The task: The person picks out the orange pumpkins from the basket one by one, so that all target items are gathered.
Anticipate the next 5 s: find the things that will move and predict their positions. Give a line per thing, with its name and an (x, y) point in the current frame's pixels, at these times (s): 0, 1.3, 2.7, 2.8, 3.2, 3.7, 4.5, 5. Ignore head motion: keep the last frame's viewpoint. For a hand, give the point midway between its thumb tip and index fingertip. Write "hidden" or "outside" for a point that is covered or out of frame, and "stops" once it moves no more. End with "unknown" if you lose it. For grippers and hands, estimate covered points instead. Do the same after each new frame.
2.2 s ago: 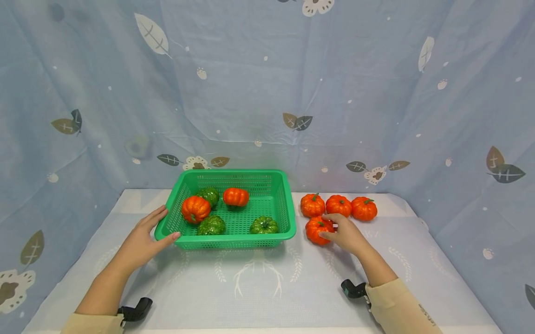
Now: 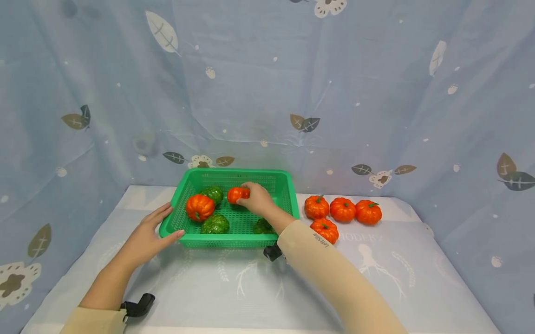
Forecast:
orange toy pumpkin: (238, 196) (237, 197) (271, 189) (281, 191) (321, 195) (357, 217) (359, 232) (359, 233)
right hand: (235, 194) (235, 195) (272, 190) (284, 191) (325, 197) (357, 214) (361, 227) (363, 224)

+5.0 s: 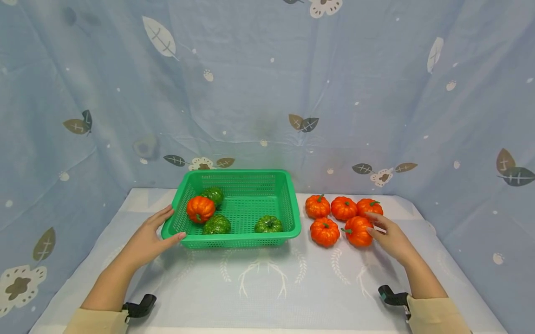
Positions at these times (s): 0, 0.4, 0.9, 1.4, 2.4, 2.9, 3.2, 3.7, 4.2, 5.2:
right hand: (364, 223) (364, 228) (361, 230) (359, 232) (359, 229) (341, 209) (303, 198) (239, 195) (207, 199) (197, 204)

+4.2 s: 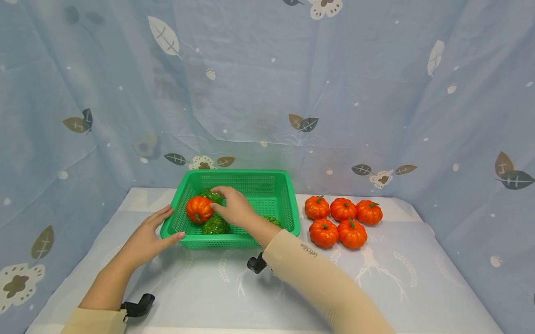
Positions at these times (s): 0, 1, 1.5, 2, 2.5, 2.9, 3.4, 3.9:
orange toy pumpkin: (200, 210) (199, 210) (201, 213) (208, 206) (245, 199) (294, 202) (363, 212) (385, 231)
right hand: (207, 199) (196, 204) (198, 207) (206, 202) (246, 196) (300, 200) (370, 211) (392, 229)

